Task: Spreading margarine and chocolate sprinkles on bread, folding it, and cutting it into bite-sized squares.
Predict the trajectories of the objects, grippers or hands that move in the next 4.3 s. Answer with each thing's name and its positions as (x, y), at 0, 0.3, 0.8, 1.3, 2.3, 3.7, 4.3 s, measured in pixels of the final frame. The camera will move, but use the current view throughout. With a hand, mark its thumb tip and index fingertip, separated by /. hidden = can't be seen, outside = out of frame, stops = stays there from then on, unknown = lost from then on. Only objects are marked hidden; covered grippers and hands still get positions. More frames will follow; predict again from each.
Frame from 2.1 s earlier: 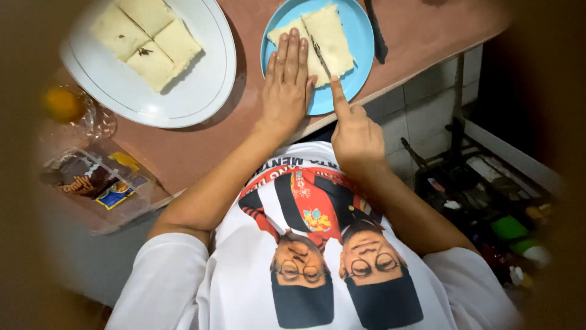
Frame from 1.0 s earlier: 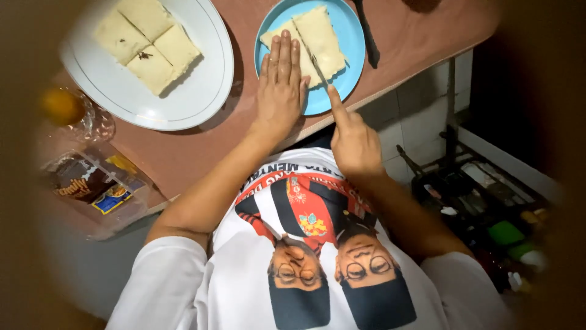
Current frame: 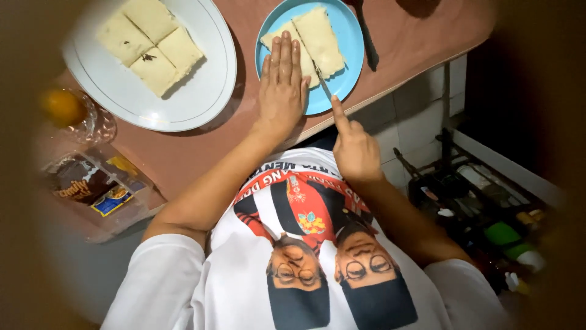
steel table knife: (327, 90) (328, 96) (333, 97) (348, 73) (349, 50) (355, 50) (362, 50)
left hand: (308, 78)/(293, 40) (307, 76)/(294, 40) (306, 81)/(292, 43) (314, 106)/(318, 79) (343, 90)/(329, 70) stops
right hand: (343, 135)/(335, 97) (346, 144)/(336, 105) (349, 131)/(341, 97) (379, 86)/(368, 75) (398, 45)/(342, 53) (400, 63)/(352, 51) (404, 61)/(355, 47)

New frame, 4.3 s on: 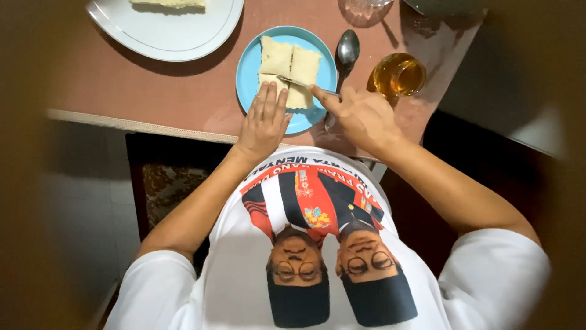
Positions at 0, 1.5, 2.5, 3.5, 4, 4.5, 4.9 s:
steel table knife: (316, 88) (325, 87) (328, 86) (339, 86) (298, 68) (273, 15) outside
left hand: (289, 115)/(283, 88) (294, 118)/(295, 94) (297, 118)/(294, 92) (297, 116)/(294, 89) (259, 91)/(257, 66) (236, 66)/(228, 36) (227, 44)/(222, 11)
right hand: (339, 111)/(313, 83) (351, 111)/(324, 86) (351, 110)/(328, 85) (351, 102)/(356, 93) (317, 88)/(307, 95) (278, 37)/(270, 44) (277, 6)/(272, 15)

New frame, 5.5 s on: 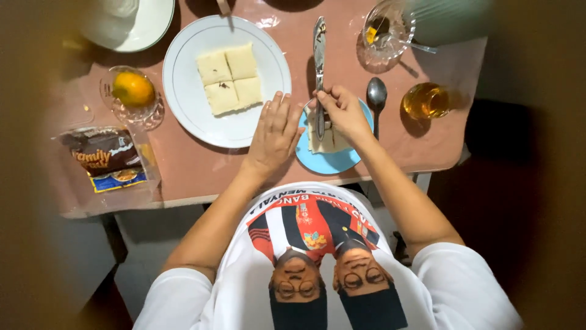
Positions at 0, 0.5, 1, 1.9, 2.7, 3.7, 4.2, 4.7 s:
steel table knife: (320, 77) outside outside outside stops
large white plate with quartered sandwich: (227, 82) (227, 82) (227, 82) (227, 82) (242, 97) (250, 161) (265, 178) (265, 178)
small blue plate with sandwich: (333, 135) (333, 135) (333, 135) (333, 135) (333, 135) (333, 135) (333, 135) (337, 159)
left hand: (301, 128)/(298, 105) (328, 39)/outside outside (313, 42)/outside (213, 150)/(193, 138) (223, 201)/(212, 191) (276, 211)/(271, 204) (334, 157)/(337, 147)
right hand: (320, 94)/(316, 97) outside outside outside (296, 101)/(298, 83) (307, 170)/(309, 154) (364, 209)/(367, 206) (369, 202)/(365, 199)

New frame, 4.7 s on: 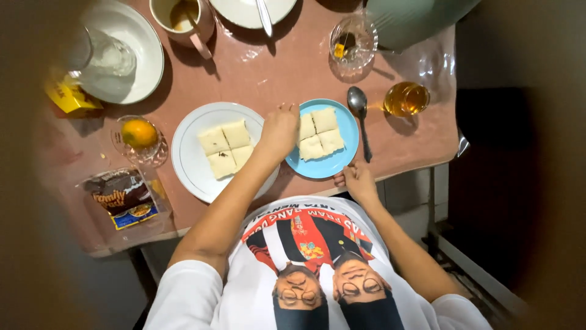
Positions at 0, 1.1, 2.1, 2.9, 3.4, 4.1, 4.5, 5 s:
small blue plate with sandwich: (321, 138) (275, 131) stops
red striped kitchen towel: hidden outside outside outside (49, 187) (192, 113) (133, 126) (176, 113)
left hand: (292, 122)/(293, 113) (224, 141)/(212, 116) outside outside outside (128, 137)/(169, 104) (121, 121)/(153, 97) (160, 91)/(181, 71)
right hand: (345, 166)/(342, 165) (250, 175)/(255, 164) (6, 142)/outside outside (101, 133)/(80, 141) (246, 89)/(220, 86) (155, 159)/(153, 131) (166, 200)/(154, 180)

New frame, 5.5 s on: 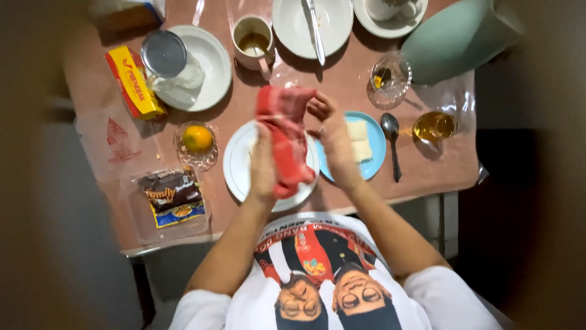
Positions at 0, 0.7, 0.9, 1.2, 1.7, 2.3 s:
red striped kitchen towel: (287, 138) (307, 138) (292, 145) (327, 134) (322, 107) (308, 105)
left hand: (254, 129)/(285, 125) (287, 168)/(326, 113) (348, 181)/(350, 129) (337, 192)/(327, 130) (301, 144)/(304, 121) (283, 101)/(292, 103)
right hand: (336, 117)/(315, 102) (306, 136)/(306, 107) (322, 142)/(314, 115) (348, 122)/(315, 108) (336, 103)/(320, 94) (330, 92)/(341, 84)

